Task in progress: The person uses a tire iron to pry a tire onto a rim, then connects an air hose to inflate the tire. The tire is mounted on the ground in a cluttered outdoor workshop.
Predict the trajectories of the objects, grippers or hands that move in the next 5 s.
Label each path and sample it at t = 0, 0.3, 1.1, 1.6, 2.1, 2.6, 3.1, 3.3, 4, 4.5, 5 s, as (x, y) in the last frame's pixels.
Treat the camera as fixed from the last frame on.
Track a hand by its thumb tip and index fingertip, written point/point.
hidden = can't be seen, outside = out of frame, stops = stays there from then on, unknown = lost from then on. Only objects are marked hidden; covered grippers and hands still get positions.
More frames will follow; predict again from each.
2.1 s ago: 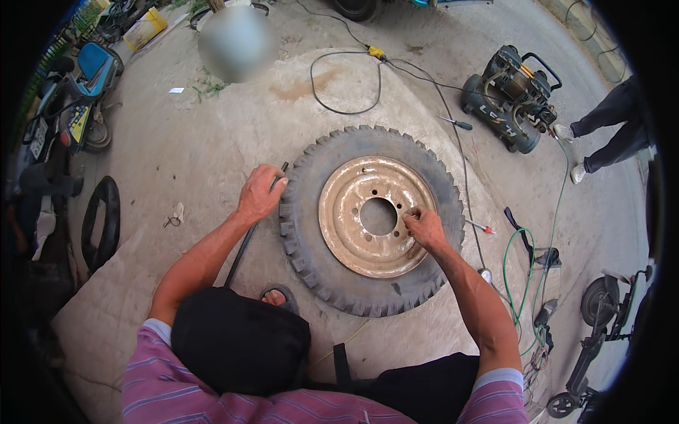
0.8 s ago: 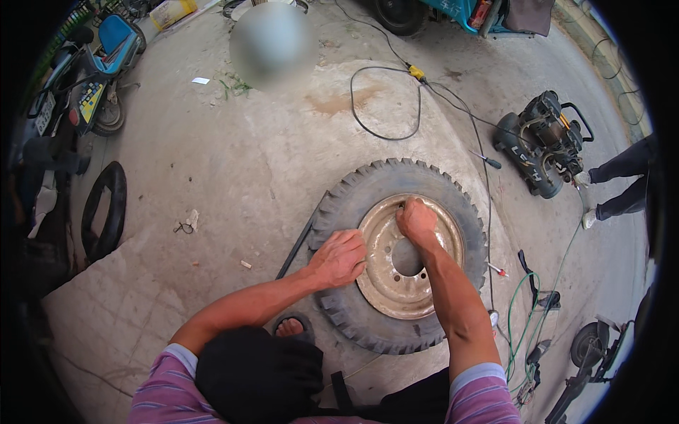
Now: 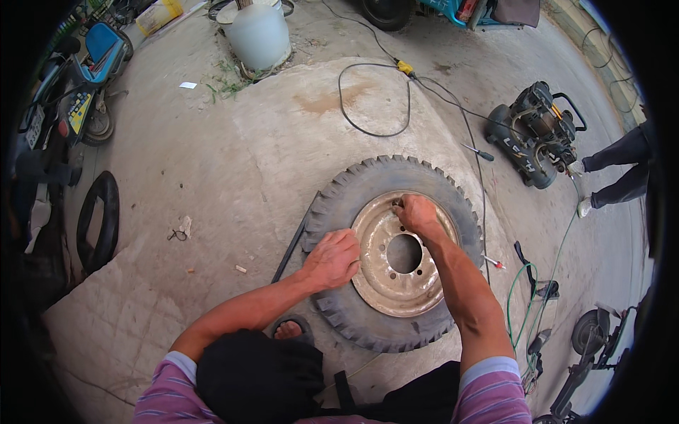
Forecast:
red tire inflator gun with gauge and hose: (493, 322) (493, 325) (497, 316) (527, 333) (435, 317) (428, 318) (436, 332) (434, 331) (432, 324) (432, 326) (435, 335)
left hand: (356, 263)/(357, 253) (354, 260)/(356, 251) (349, 258)/(351, 251) (353, 258)/(354, 249) (331, 188)/(353, 193) (354, 188)/(357, 197) (375, 209)/(372, 216) (368, 210)/(365, 210) (352, 217)/(350, 212) stops
right hand: (397, 207)/(406, 207) (479, 250)/(480, 249) (497, 297)/(494, 302) (533, 302)/(524, 306) (426, 243)/(418, 257) (384, 228)/(397, 211) (374, 229)/(378, 226) (374, 222)/(379, 221) (400, 218)/(409, 218) (398, 213)/(407, 216) (395, 208)/(395, 219)

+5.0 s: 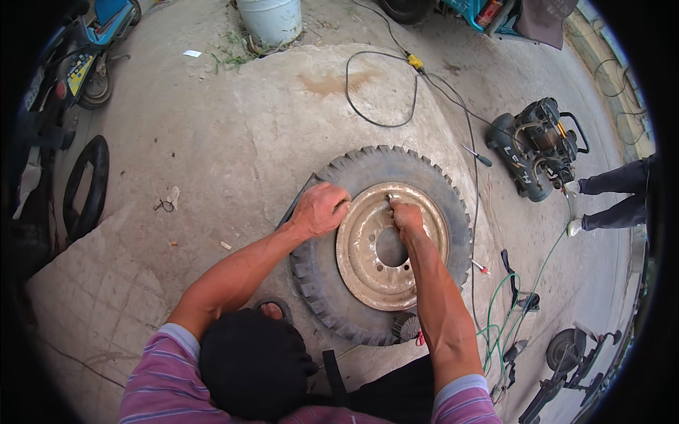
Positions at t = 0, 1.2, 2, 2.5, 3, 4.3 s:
left hand: (345, 204)/(345, 200) (346, 203)/(347, 199) (379, 197)/(392, 190) (381, 194)/(391, 191) (385, 196)/(390, 193) (374, 189)/(388, 182)
right hand: (391, 200)/(390, 212) (391, 200)/(400, 197) (397, 198)/(394, 217) (393, 204)/(394, 219) (390, 206)/(398, 215) (425, 343)/(438, 318)

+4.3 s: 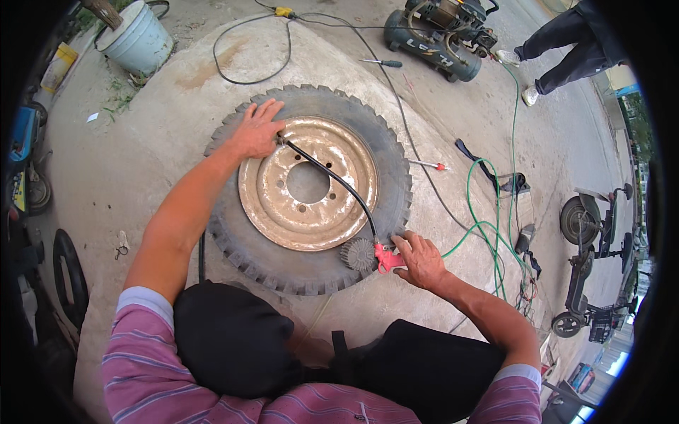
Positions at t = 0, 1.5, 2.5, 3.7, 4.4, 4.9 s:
red tire inflator gun with gauge and hose: (383, 255) (373, 263) stops
left hand: (269, 141)/(281, 128) (275, 140)/(284, 135) (279, 145)/(286, 134) stops
right hand: (400, 270)/(398, 238) (393, 276)/(396, 256) stops

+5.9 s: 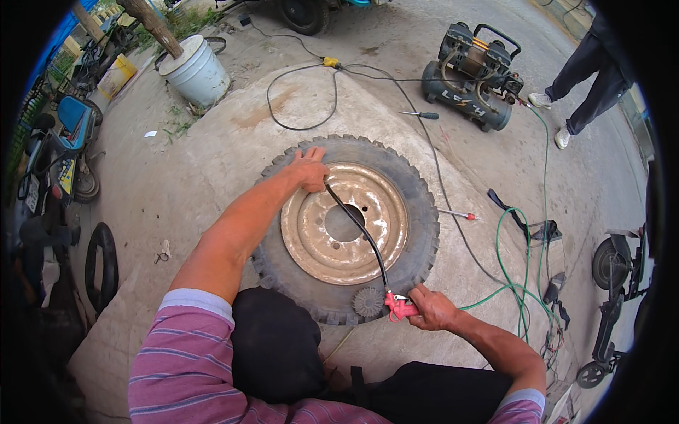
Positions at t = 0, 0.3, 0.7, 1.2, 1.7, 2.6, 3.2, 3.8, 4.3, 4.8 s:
left hand: (320, 189)/(324, 178) (320, 189)/(324, 178) (320, 190)/(324, 177) (319, 190)/(323, 177) (307, 182)/(306, 179) (331, 184)/(336, 193) stops
right hand: (411, 316)/(414, 300) (413, 316)/(412, 296) (411, 317)/(410, 291) (406, 318)/(405, 292) (408, 317)/(411, 294) (403, 325)/(401, 300) (403, 316)/(404, 302) (394, 321)/(395, 307) (388, 311)/(396, 302) (385, 308)/(397, 301)

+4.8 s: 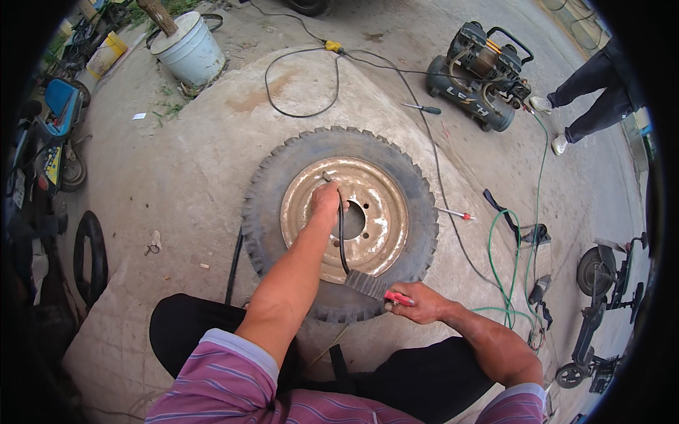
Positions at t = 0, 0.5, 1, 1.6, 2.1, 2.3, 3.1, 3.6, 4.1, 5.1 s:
red tire inflator gun with gauge and hose: (386, 294) (387, 292) (385, 280) (388, 275) stops
right hand: (387, 310)/(397, 302) (387, 307)/(389, 300) (391, 296)/(395, 302) (395, 290)/(398, 298) (395, 288)/(395, 296) (395, 288)/(395, 297) (393, 289)/(390, 293) stops

